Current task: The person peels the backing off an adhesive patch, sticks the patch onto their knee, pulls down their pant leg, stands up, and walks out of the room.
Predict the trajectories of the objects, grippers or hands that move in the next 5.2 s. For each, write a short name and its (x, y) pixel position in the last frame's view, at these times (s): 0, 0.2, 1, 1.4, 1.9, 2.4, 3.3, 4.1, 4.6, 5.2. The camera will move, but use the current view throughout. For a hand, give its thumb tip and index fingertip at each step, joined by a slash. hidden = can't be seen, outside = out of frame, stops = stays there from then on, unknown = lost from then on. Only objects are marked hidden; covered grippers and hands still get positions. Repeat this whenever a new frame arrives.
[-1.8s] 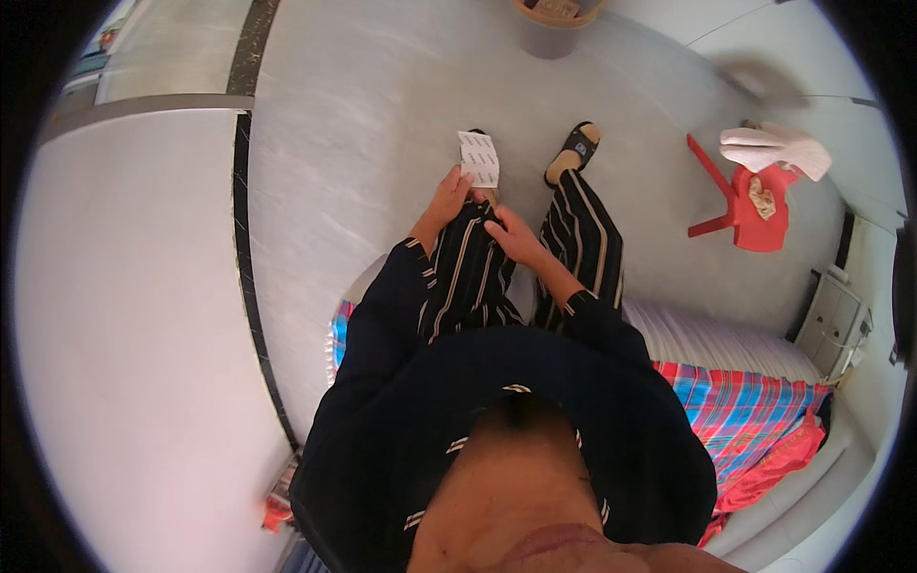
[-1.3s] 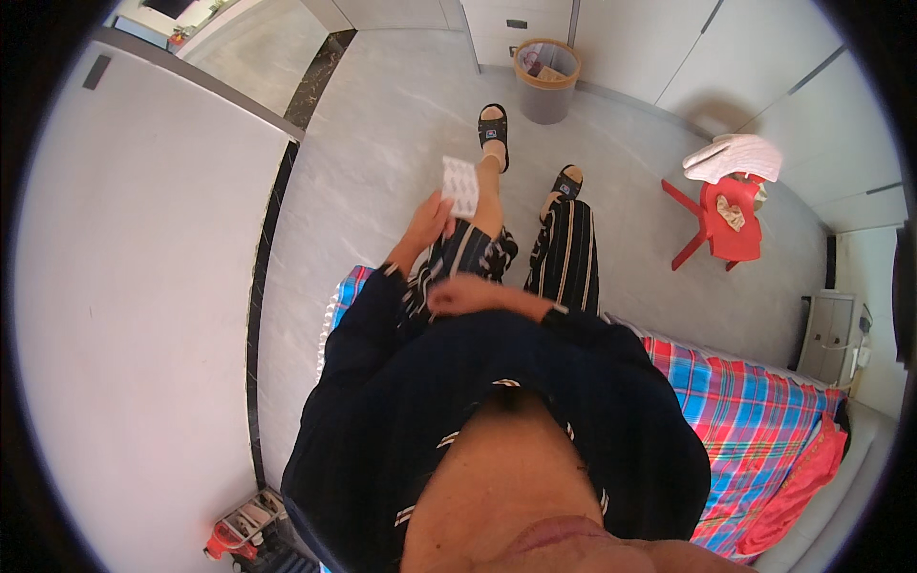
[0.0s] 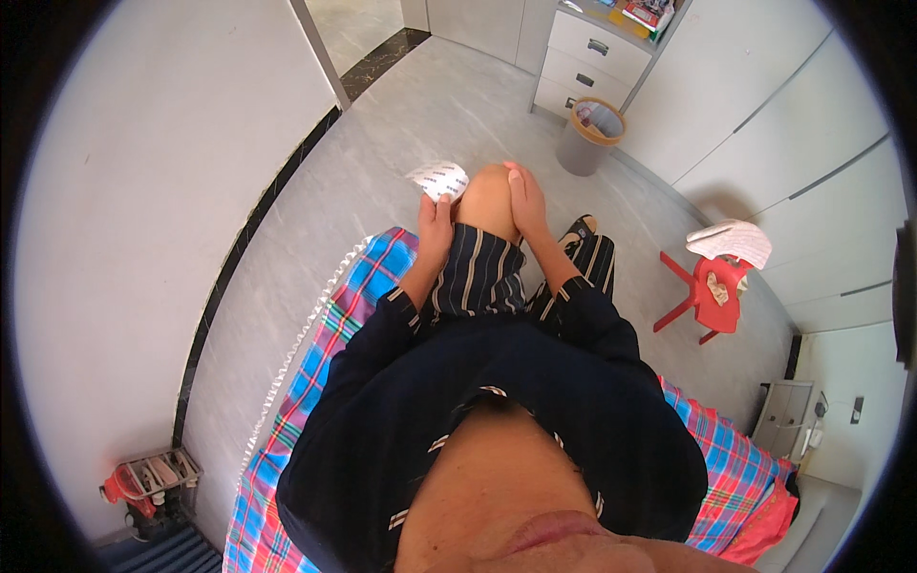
tan adhesive patch: (440, 180) (447, 190) (444, 242) (451, 238) (449, 238) (451, 240) (456, 215) (491, 199) (504, 239) (486, 249)
white printed backing paper: (440, 180) (447, 190) (444, 242) (451, 238) (449, 238) (451, 240) (456, 215) (491, 199) (533, 246) (518, 256)
left hand: (443, 191)/(446, 184) (450, 204)/(450, 198) (447, 255)/(445, 260) (451, 254)/(450, 257) (451, 254)/(448, 256) (453, 257)/(452, 259) (453, 231)/(459, 226) (473, 225)/(475, 219) (470, 248)/(475, 233) (470, 230)/(459, 207)
right hand: (515, 170)/(508, 161) (517, 185)/(519, 170) (479, 196)/(484, 192) (490, 197)/(506, 190) (488, 200)/(512, 200) (491, 204)/(512, 202) (496, 244)/(492, 240) (529, 211)/(519, 212) (533, 215)/(510, 217) (511, 229)/(505, 227)

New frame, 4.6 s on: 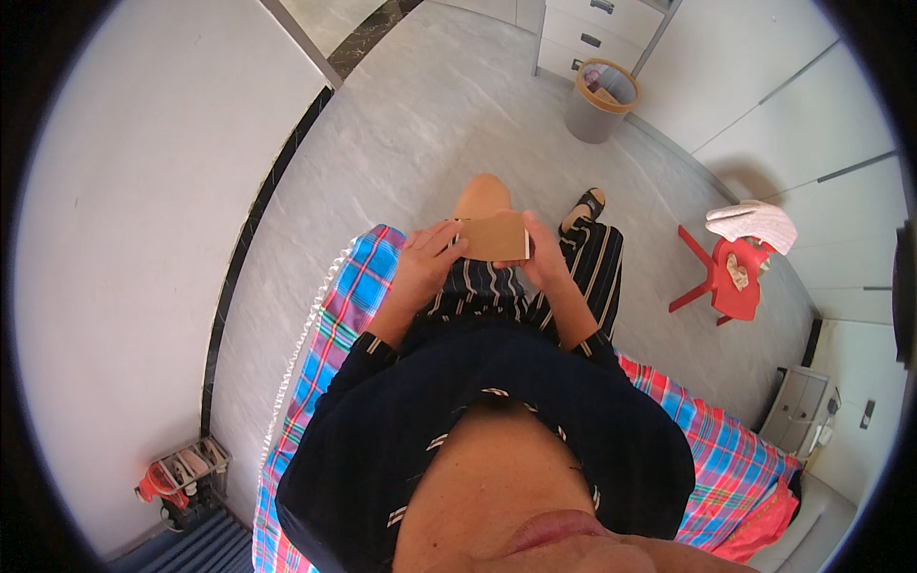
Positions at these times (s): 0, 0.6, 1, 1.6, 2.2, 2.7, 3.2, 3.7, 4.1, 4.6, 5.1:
tan adhesive patch: (493, 238) (474, 249) (481, 244) (492, 242) (491, 242) (493, 251) (493, 256) (489, 260) (477, 241) (469, 232) (429, 194)
white printed backing paper: (526, 244) (509, 256) (507, 256) (497, 246) (496, 246) (496, 249) (493, 262) (486, 277) (499, 246) (523, 247) (592, 203)
left hand: (456, 249)/(462, 231) (454, 230)/(442, 204) (454, 229)/(450, 210) (486, 248)/(483, 233) (487, 250)/(483, 235) (483, 253)/(484, 247) (483, 254)/(483, 256) (482, 249)/(490, 259) (458, 231)/(466, 234) (429, 217)/(444, 216) (413, 185)/(429, 178)
right hand: (524, 210)/(500, 211) (501, 226)/(495, 223) (508, 232)/(505, 232) (509, 226)/(506, 224) (501, 235)/(495, 235) (499, 241)/(496, 244) (499, 248)/(498, 253) (499, 249)/(498, 257) (516, 235)/(510, 240) (555, 241)/(553, 244) (617, 211)/(616, 211)

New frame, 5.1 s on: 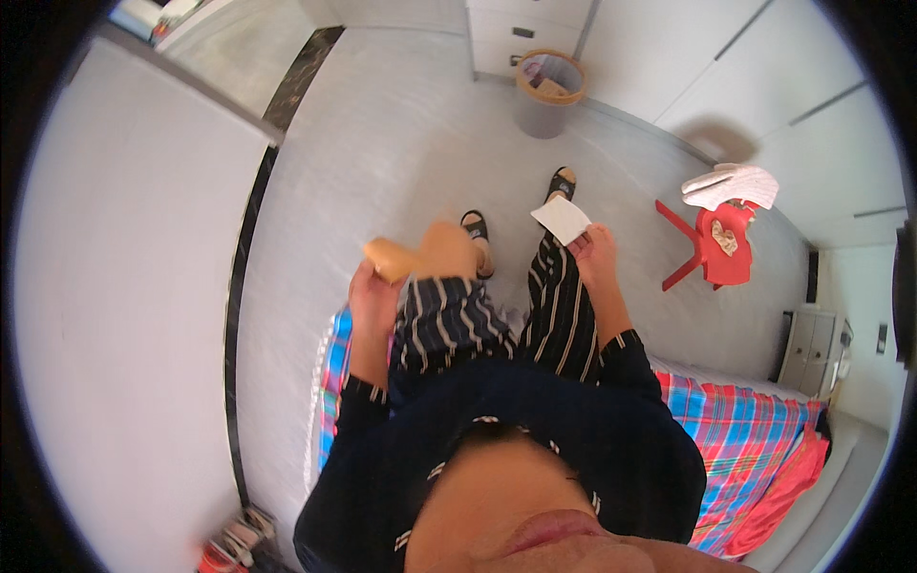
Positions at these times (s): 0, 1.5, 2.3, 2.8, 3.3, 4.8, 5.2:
tan adhesive patch: (391, 259) (451, 204) (434, 218) (449, 233) (449, 246) (441, 240) (441, 234)
left hand: (372, 256)/(387, 242) (436, 195)/(437, 195) (421, 207)/(420, 206) (435, 227)/(429, 219) (441, 234)/(431, 233) (418, 235)/(427, 222) (422, 217)/(424, 217)
right hand: (589, 221)/(588, 221) (474, 204)/(465, 180) (455, 232)/(445, 213) (458, 239)/(446, 221) (460, 240)/(447, 233) (451, 244)/(451, 225) (450, 246)/(450, 227)

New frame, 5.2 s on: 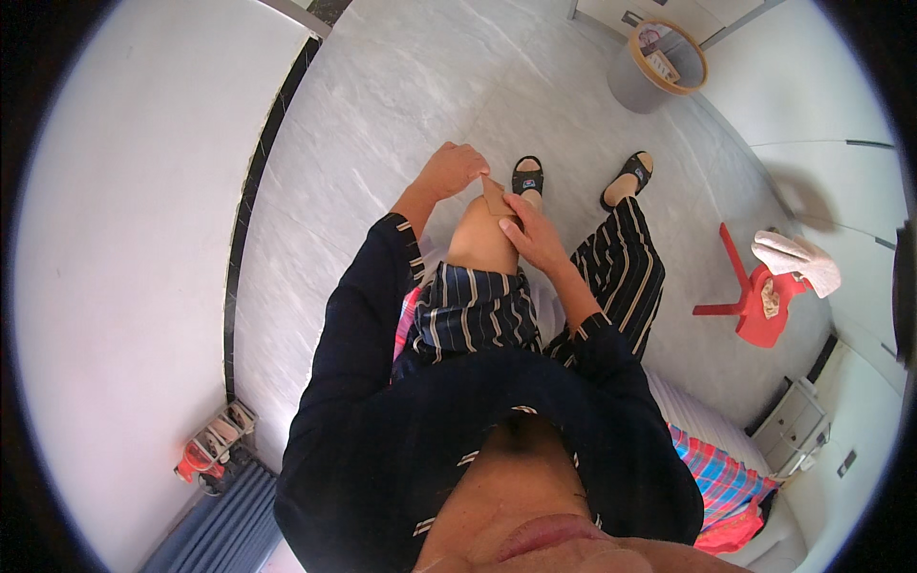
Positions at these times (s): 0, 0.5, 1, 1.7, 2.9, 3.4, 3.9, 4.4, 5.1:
tan adhesive patch: (496, 198) (497, 199) (505, 203) (502, 208) (500, 207) (499, 207) (498, 206) (501, 215) (503, 218)
left hand: (478, 168)/(480, 169) (472, 178)/(476, 176) (502, 171)/(511, 169) (507, 172)/(515, 173) (500, 172)/(509, 169) (498, 172)/(506, 170) (502, 172)/(503, 170) (509, 199)/(502, 189) (495, 202)/(495, 201)
right hand: (503, 220)/(509, 193) (514, 212)/(513, 194) (517, 181)/(512, 179) (519, 192)/(506, 180) (512, 192)/(510, 187) (517, 189)/(511, 187) (517, 192)/(513, 189) (526, 202)/(523, 196) (509, 198)/(508, 206)

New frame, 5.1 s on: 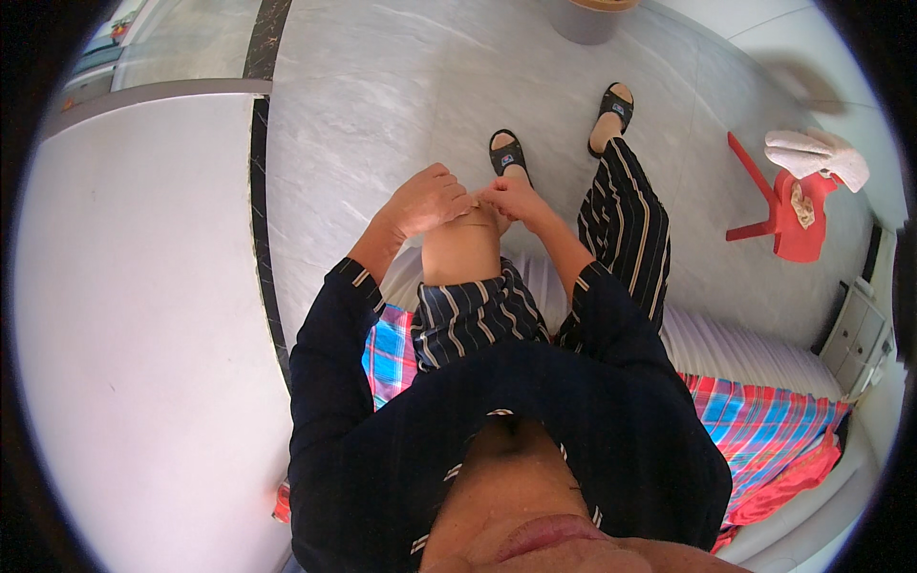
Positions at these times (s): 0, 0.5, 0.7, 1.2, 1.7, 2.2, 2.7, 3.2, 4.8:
tan adhesive patch: (477, 213) (477, 214) (477, 215) (481, 214) (459, 201) (465, 198) (481, 199) (483, 195) (498, 211)
left hand: (458, 204)/(458, 202) (457, 205)/(456, 204) (460, 207)/(458, 205) (464, 209)/(469, 202) (435, 175)/(431, 172) (445, 158)/(440, 155) (466, 170)/(470, 153) (462, 161)/(465, 134) (452, 219)/(460, 194)
right hand: (479, 189)/(483, 196) (477, 195)/(487, 202) (479, 192)/(487, 199) (496, 187)/(500, 198) (474, 176)/(472, 178) (453, 178)/(471, 173) (474, 170)/(480, 177) (467, 164)/(478, 175) (469, 197)/(472, 203)

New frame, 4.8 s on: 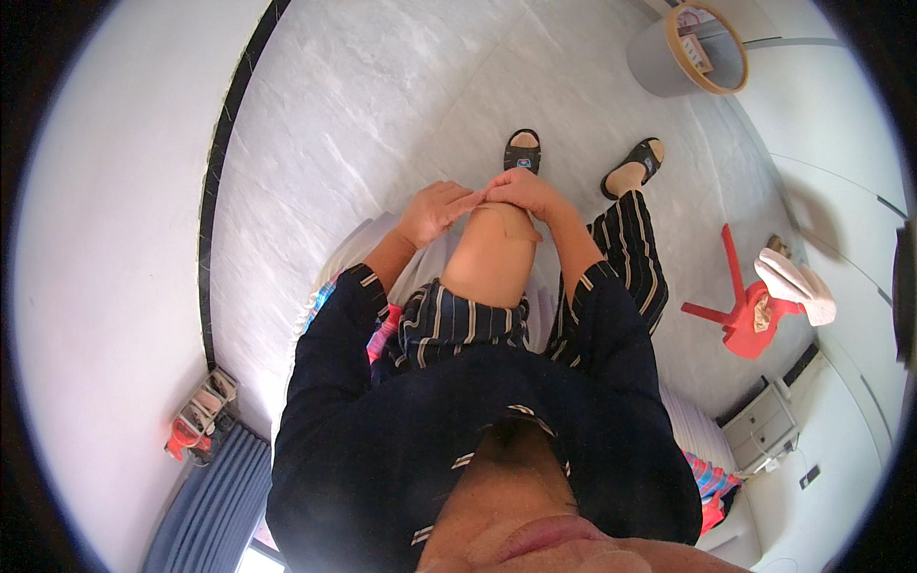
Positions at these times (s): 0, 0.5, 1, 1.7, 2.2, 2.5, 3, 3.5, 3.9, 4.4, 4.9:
tan adhesive patch: (513, 219) (512, 213) (511, 218) (506, 213) (504, 214) (501, 215) (498, 217) (491, 217) stops
left hand: (462, 209)/(486, 189) (452, 224)/(480, 199) (490, 180)/(482, 182) (484, 187)/(482, 185) (482, 186)/(483, 178) (482, 173)/(485, 167) (499, 185)/(497, 180) (487, 186)/(486, 182) (491, 176)/(491, 172) (488, 181)/(494, 174) (488, 178)/(500, 172)
right hand: (487, 192)/(484, 197) (490, 185)/(487, 190) (495, 188)/(494, 190) (512, 191)/(508, 164) (514, 188)/(515, 187) (515, 193)/(515, 190) (514, 201)/(511, 193) (509, 198)/(505, 189) (509, 200)/(520, 168) (507, 199)/(516, 170) (499, 188)/(499, 163)

